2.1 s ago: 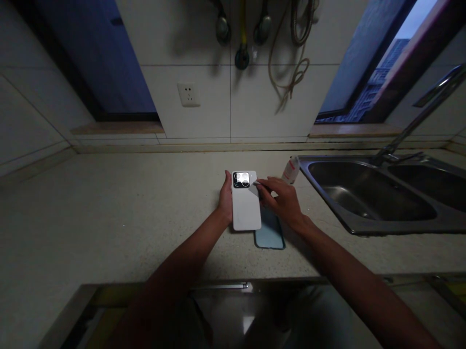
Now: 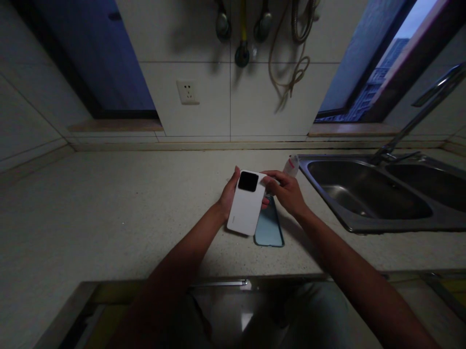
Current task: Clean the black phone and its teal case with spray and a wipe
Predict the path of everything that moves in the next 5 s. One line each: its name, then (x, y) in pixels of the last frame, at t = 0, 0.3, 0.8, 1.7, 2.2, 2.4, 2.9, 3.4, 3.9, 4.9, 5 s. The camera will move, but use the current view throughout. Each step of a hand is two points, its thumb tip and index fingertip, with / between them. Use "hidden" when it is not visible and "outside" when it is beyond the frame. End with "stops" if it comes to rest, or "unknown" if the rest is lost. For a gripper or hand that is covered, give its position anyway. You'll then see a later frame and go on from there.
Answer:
black-screen phone with white back: (247, 203) (243, 199) (237, 200) (242, 211) (243, 207) (242, 204) (242, 201) stops
teal phone case: (269, 223) (269, 223) (269, 223) (269, 221) (266, 213) (263, 211) (253, 208) (237, 206) stops
small white wipe: (263, 182) (275, 183) hidden hidden hidden hidden hidden hidden hidden hidden hidden
left hand: (237, 167)/(266, 185) (232, 166)/(259, 181) (239, 169)/(250, 181) (258, 186)/(246, 188) (245, 186)/(241, 186) (243, 185)/(241, 185) (244, 179)/(239, 180) (247, 179)/(240, 169) (244, 170)/(243, 173) stops
right hand: (263, 177)/(259, 178) (276, 166)/(276, 181) (279, 189)/(284, 190) (271, 203)/(276, 208) (264, 190)/(262, 194) (262, 187)/(263, 191) (257, 187)/(257, 189) (257, 185)/(252, 184) (255, 186)/(252, 182) (252, 188)/(251, 191) (252, 189)/(252, 193)

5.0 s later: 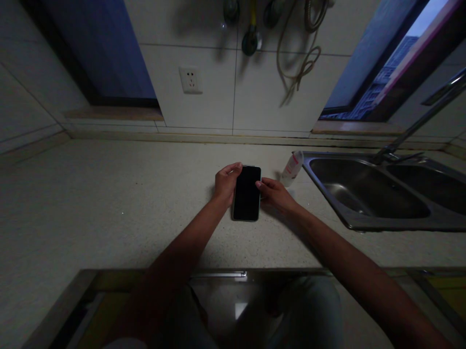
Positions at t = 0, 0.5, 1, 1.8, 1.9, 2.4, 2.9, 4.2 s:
black-screen phone with white back: (247, 193) (248, 194) (243, 186) (242, 178) (242, 180) (237, 189) (234, 191) (231, 195)
teal phone case: (247, 195) (248, 196) (243, 188) (241, 180) (241, 182) (238, 191) (235, 193) (231, 197)
left hand: (246, 162)/(243, 166) (247, 170)/(245, 172) (234, 164)/(232, 170) (222, 164)/(225, 163) (226, 164)/(226, 164) (249, 176)/(224, 164) (245, 183)/(229, 168) (206, 177)/(208, 182)
right hand: (255, 183)/(253, 188) (255, 182)/(253, 188) (245, 208)/(243, 192) (245, 199)/(251, 183) (244, 200)/(248, 186) (240, 217)/(237, 192) (238, 217)/(243, 207) (257, 196)/(267, 203)

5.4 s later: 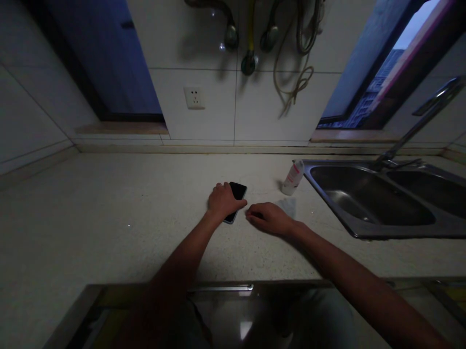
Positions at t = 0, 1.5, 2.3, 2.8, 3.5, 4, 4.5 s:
black-screen phone with white back: (233, 202) (238, 191) (241, 195) (238, 196) (243, 191) (246, 193) (248, 195)
teal phone case: (233, 204) (239, 192) (241, 196) (238, 197) (245, 191) (248, 193) (250, 195)
left hand: (243, 200)/(229, 188) (243, 180)/(233, 178) (240, 177)/(237, 182) (236, 176)/(234, 182) (258, 201)/(237, 181) (260, 205)/(242, 179) (261, 208)/(242, 180)
right hand: (250, 218)/(249, 220) (253, 212)/(253, 213) (255, 217)/(248, 206) (249, 219)/(248, 208) (254, 211)/(252, 200) (261, 197)/(256, 190) (258, 202)/(252, 196)

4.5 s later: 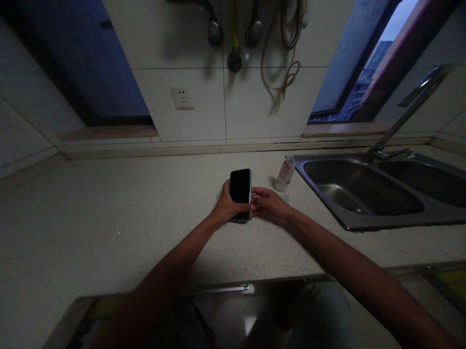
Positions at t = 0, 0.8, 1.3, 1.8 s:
black-screen phone with white back: (240, 195) (234, 192) (234, 193) (230, 191)
teal phone case: (242, 195) (238, 189) (236, 188) (232, 187)
left hand: (254, 207)/(234, 180) (247, 194)/(240, 190) (247, 201)/(236, 189) (242, 206)/(235, 194)
right hand: (250, 202)/(244, 195) (246, 204)/(236, 200) (246, 206)/(234, 197) (246, 211)/(232, 199)

